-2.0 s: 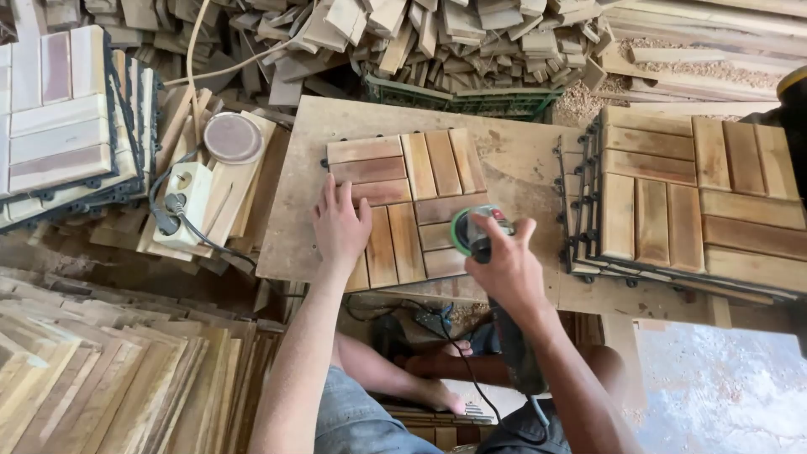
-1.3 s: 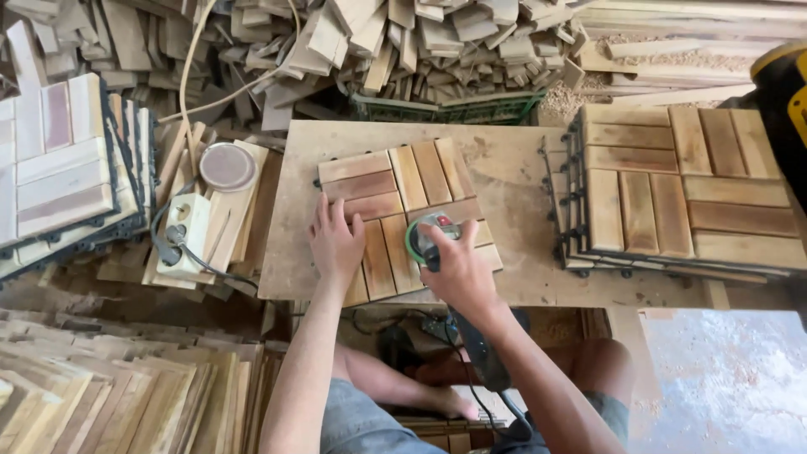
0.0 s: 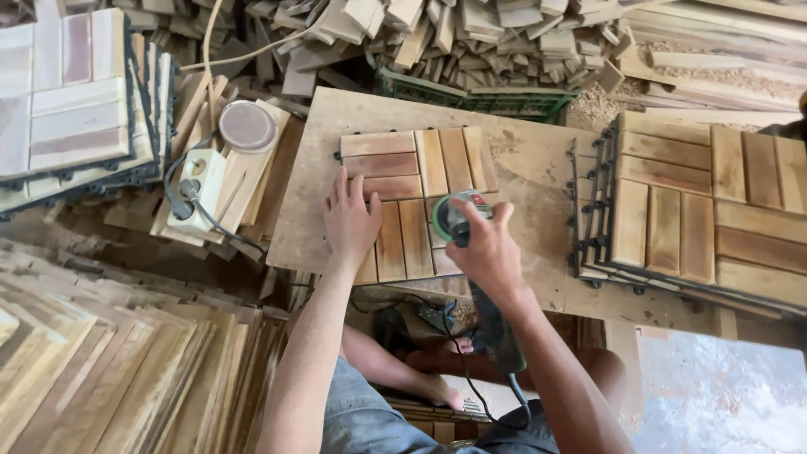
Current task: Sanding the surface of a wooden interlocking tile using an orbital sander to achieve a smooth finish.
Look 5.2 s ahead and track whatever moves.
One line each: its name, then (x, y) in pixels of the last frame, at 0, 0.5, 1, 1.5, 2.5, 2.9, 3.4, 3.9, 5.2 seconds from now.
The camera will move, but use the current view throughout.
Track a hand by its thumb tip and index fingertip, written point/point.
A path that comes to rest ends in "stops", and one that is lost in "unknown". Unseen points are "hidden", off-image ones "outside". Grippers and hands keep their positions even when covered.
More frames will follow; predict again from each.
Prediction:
corded sander with green pad: (479, 271) (501, 259) (475, 260) (511, 249) (514, 253) (478, 255) (506, 255) (475, 253) (498, 251)
right hand: (456, 248)/(457, 206) (483, 232)/(490, 193) (452, 233)/(453, 192) (490, 222)/(500, 182) (491, 225)/(502, 184) (454, 230)/(457, 190) (486, 226)/(493, 188) (456, 229)/(458, 189) (479, 222)/(487, 183)

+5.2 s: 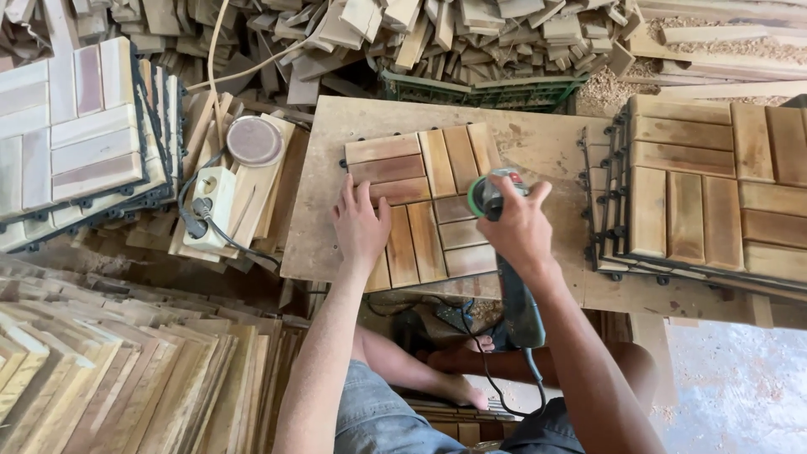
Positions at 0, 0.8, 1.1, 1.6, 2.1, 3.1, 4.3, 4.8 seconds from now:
corded sander with green pad: (509, 252) (514, 254) (523, 251) (480, 255) (523, 250) (479, 256) (479, 255) (531, 248)
right hand: (488, 224)/(493, 183) (493, 227)/(497, 187) (501, 223)/(511, 181) (455, 229)/(454, 188) (501, 222)/(511, 178) (452, 232)/(454, 189) (455, 233)/(455, 189) (509, 221)/(518, 179)

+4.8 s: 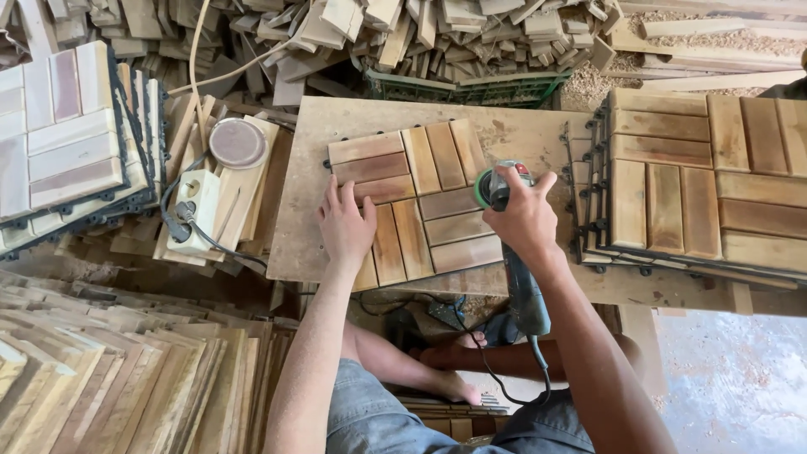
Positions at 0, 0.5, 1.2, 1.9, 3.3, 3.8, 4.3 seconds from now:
corded sander with green pad: (514, 242) (512, 240) (514, 244) (470, 254) (501, 247) (476, 259) (500, 257)
right hand: (492, 215)/(500, 174) (491, 215)/(498, 171) (493, 220)/(500, 176) (444, 232)/(443, 191) (478, 221)/(482, 180) (452, 237)/(451, 196) (477, 232)/(479, 190)

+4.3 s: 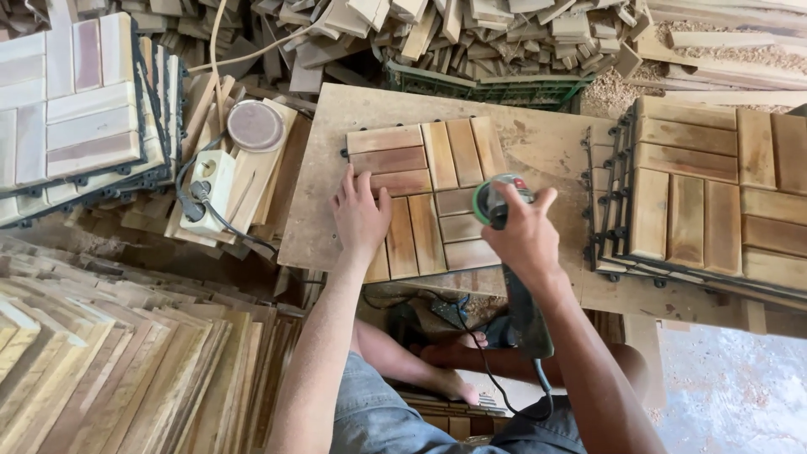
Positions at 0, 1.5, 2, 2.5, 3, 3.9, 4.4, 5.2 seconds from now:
corded sander with green pad: (516, 259) (499, 267) (515, 261) (515, 260) (521, 263) (530, 285) (489, 280) (478, 268)
right hand: (493, 232)/(499, 189) (470, 244)/(474, 197) (487, 238)/(494, 192) (486, 238)/(495, 191) (494, 239)/(502, 192) (503, 256)/(513, 210) (458, 259)/(460, 210) (445, 241)/(447, 201)

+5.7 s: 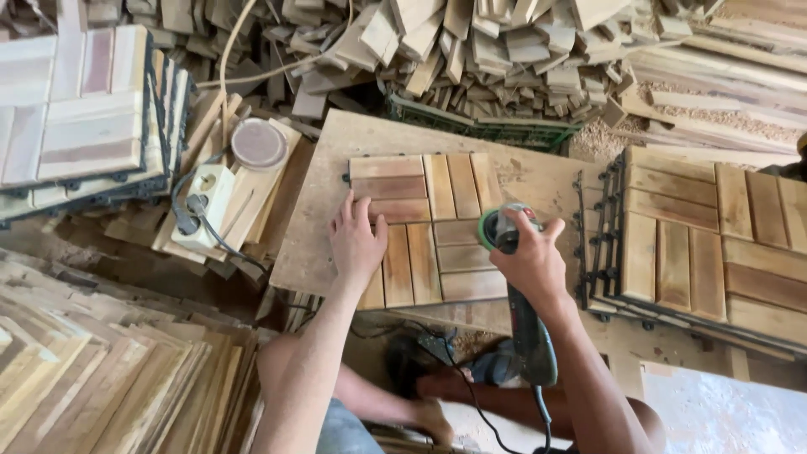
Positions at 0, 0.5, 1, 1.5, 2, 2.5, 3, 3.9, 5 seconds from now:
corded sander with green pad: (521, 286) (474, 283) (520, 280) (528, 273) (535, 281) (548, 324) (535, 285) (552, 330) (471, 283)
right hand: (496, 257)/(508, 215) (444, 257)/(444, 215) (495, 252)/(506, 212) (502, 244)/(518, 201) (509, 251)/(525, 210) (520, 290)/(535, 247) (510, 253)/(523, 213) (529, 296)/(543, 252) (439, 258)/(440, 216)

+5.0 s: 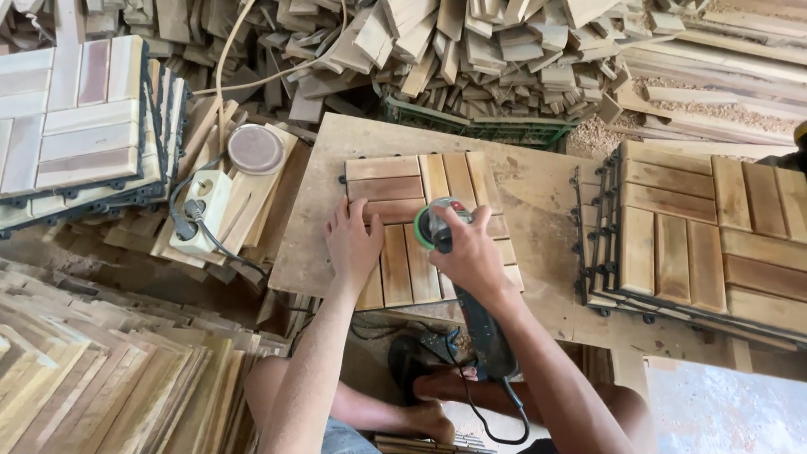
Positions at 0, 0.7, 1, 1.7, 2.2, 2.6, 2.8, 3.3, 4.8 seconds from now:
corded sander with green pad: (468, 280) (515, 274) (527, 270) (545, 292) (549, 322) (507, 327) (478, 324) (533, 314) (503, 291)
right hand: (436, 256)/(435, 214) (486, 248)/(493, 207) (499, 242)/(508, 201) (522, 261)/(535, 220) (520, 290)/(534, 245) (477, 298)/(483, 255) (445, 299)/(445, 254) (507, 286)/(513, 243) (477, 264)/(481, 223)

